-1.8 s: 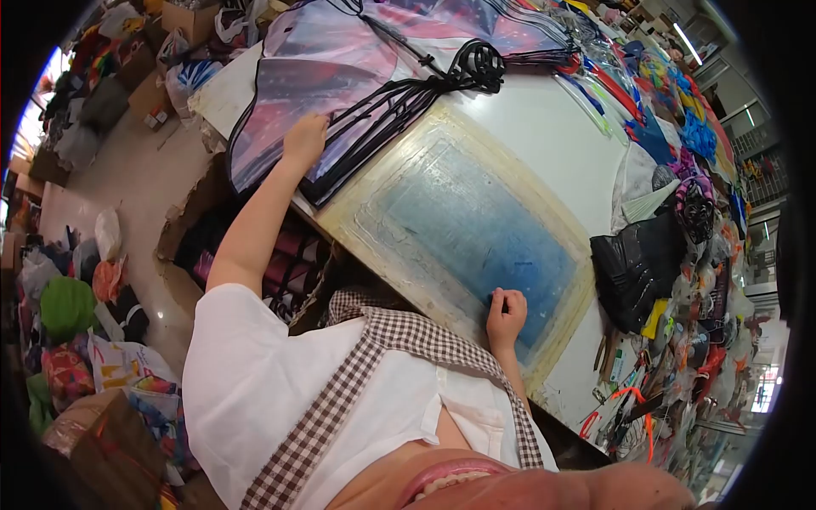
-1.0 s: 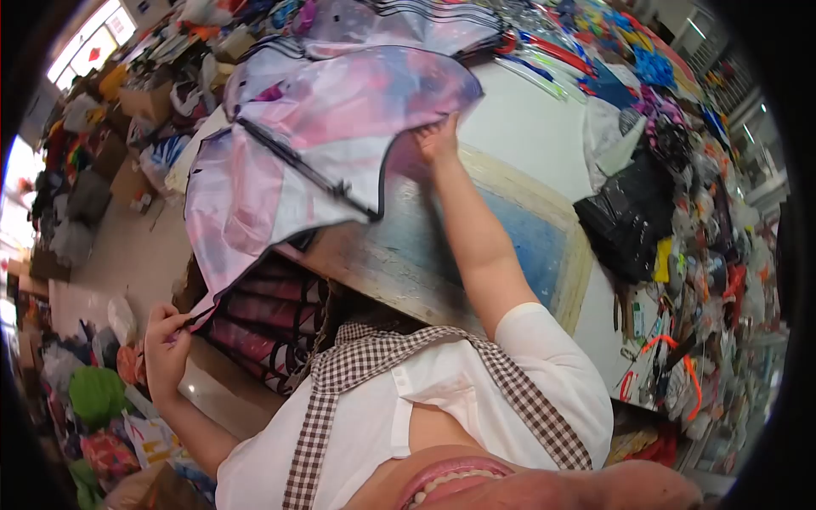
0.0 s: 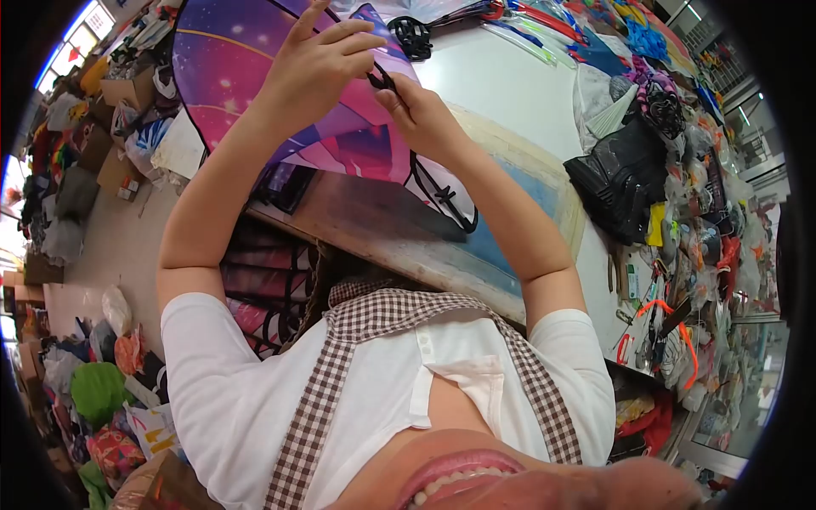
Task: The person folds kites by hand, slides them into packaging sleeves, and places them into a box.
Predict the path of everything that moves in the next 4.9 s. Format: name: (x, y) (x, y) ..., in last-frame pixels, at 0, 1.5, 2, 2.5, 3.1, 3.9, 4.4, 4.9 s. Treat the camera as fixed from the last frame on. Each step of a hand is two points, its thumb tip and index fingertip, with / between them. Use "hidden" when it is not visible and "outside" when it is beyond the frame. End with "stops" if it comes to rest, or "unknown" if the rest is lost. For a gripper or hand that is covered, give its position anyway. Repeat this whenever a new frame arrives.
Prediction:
pink and purple butterfly kite: (325, 115) (555, 22) (435, 163) (428, 162) (415, 146) (409, 150) (463, 158) (461, 166)
left hand: (363, 63)/(368, 55) outside (433, 211)/(447, 190) (385, 232)/(391, 218) (453, 221)/(464, 194) (314, 104)/(312, 106) (480, 168)/(485, 157) (445, 163)/(439, 130)
right hand: (379, 95)/(376, 83) (710, 91)/(709, 79) (522, 224)/(522, 218) (508, 211)/(518, 216) (477, 178)/(485, 154) (431, 109)/(450, 94) (435, 117)/(444, 107) (428, 135)/(428, 126)

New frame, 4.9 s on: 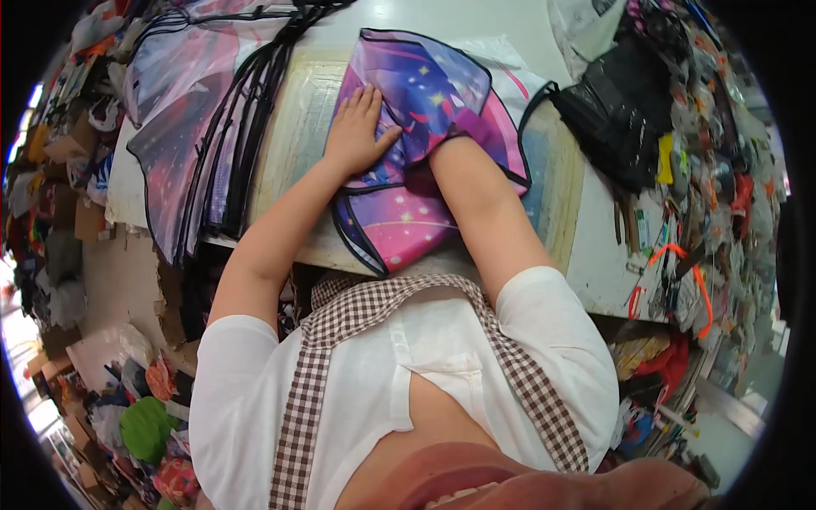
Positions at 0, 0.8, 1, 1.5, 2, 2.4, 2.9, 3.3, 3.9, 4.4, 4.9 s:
pink and purple butterfly kite: (421, 127) (423, 156) (423, 157) (421, 160) (418, 156) (419, 153) (413, 156) (418, 160) (426, 123) (437, 117) (448, 107)
left hand: (399, 130)/(383, 90) (395, 133)/(378, 110) (378, 155)/(376, 136) (367, 184)/(375, 159) unknown
right hand: (370, 100)/(369, 88) (487, 162)/(500, 142) (483, 161)/(497, 134) (494, 157)/(504, 129) (486, 125)/(488, 103) (505, 115)/(496, 99) (416, 103)/(408, 83) (499, 150)/(501, 134) (489, 171)/(496, 155) (493, 181)/(482, 153) (483, 118)/(483, 110)

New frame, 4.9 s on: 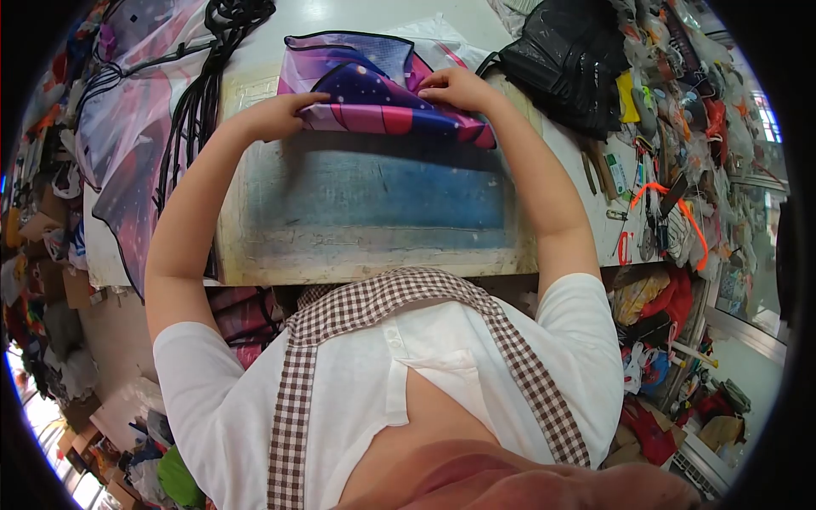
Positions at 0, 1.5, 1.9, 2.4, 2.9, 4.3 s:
pink and purple butterfly kite: (383, 96) (367, 130) (362, 159) (378, 149) (376, 152) (360, 176)
left hand: (299, 123)/(320, 110) (305, 167)/(315, 144) (297, 163)/(295, 172) (332, 139)/(313, 149) (328, 136)/(313, 148) (271, 174)/(277, 175)
right hand: (422, 98)/(422, 89) (432, 144)/(420, 130) (424, 160)/(430, 153) (406, 111)/(417, 106) (393, 126)/(407, 117) (351, 167)/(384, 146)

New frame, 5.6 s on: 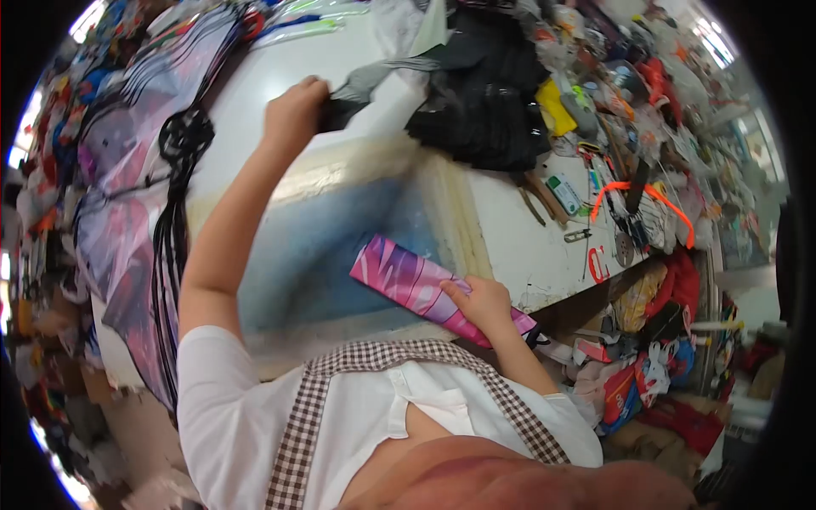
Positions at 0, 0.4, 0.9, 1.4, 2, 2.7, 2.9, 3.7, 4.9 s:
pink and purple butterfly kite: (433, 291) (379, 297) (354, 319) (361, 305) (303, 278) (217, 281) (195, 285) (241, 433) hidden
pink and purple butterfly kite: (127, 191) (127, 191) (127, 191) (127, 191) (127, 191) (127, 191) (127, 191) (127, 191) (164, 264)
black and clear plastic sleeve: (389, 74) (268, 160) (257, 246) (259, 241) (271, 247) (200, 275) (179, 285) (236, 433) hidden
left hand: (325, 107)/(326, 100) (243, 233)/(244, 250) (269, 299)/(276, 287) (315, 292)/(321, 292) (295, 275)/(305, 259) (258, 322)/(267, 302) (238, 323)/(247, 308) (261, 424)/(263, 434) (180, 482)/(172, 468)
right hand: (443, 286)/(469, 296) (399, 293)/(424, 297) (370, 314)/(389, 328) (385, 310)/(414, 318) (360, 330)/(361, 316) (311, 333)/(308, 336) (314, 335)/(313, 336) (309, 349)/(308, 348) (215, 158)/(220, 170)

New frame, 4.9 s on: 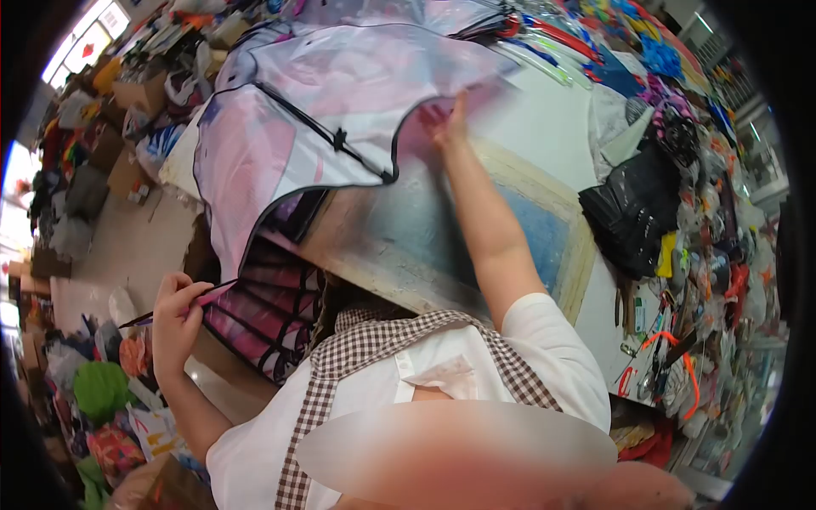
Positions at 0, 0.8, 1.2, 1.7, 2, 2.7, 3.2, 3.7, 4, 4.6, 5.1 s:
pink and purple butterfly kite: (319, 127) (349, 140) (423, 99) (539, 99) (553, 60) (458, 213) (466, 177) (487, 164) (491, 168) (488, 176) (468, 177)
left hand: (193, 302)/(201, 282) (360, 93)/(380, 77) (308, 26)/(270, 1) (400, 23)/(401, 20) (334, 17)/(337, 11) (525, 185)/(531, 162) (541, 182)/(548, 149) (557, 168)/(560, 134) (560, 165)/(559, 131) (464, 228)/(480, 205) (409, 261)/(426, 247)
right hand: (458, 96)/(440, 106) (399, 113)/(396, 93) (576, 57)/(577, 51) unknown

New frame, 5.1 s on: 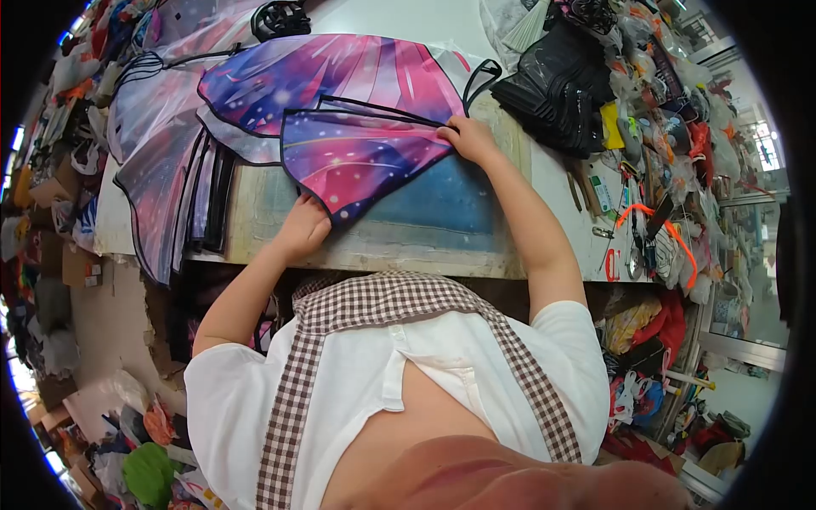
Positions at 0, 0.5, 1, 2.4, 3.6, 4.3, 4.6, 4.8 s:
pink and purple butterfly kite: (351, 115) (355, 129) (347, 132) (331, 123) (372, 121) (379, 146) stops
left hand: (328, 222)/(341, 200) (333, 246)/(341, 229) (329, 245)/(336, 232) (369, 192)/(358, 152) (335, 92)/(334, 85) (357, 133)/(347, 102) stops
right hand: (439, 131)/(449, 129) (413, 144)/(421, 135) (438, 150)/(442, 146) (308, 73)/(322, 51) (347, 111)/(350, 88) (405, 161)/(401, 144) (461, 128)/(459, 115) (472, 135)/(471, 119)

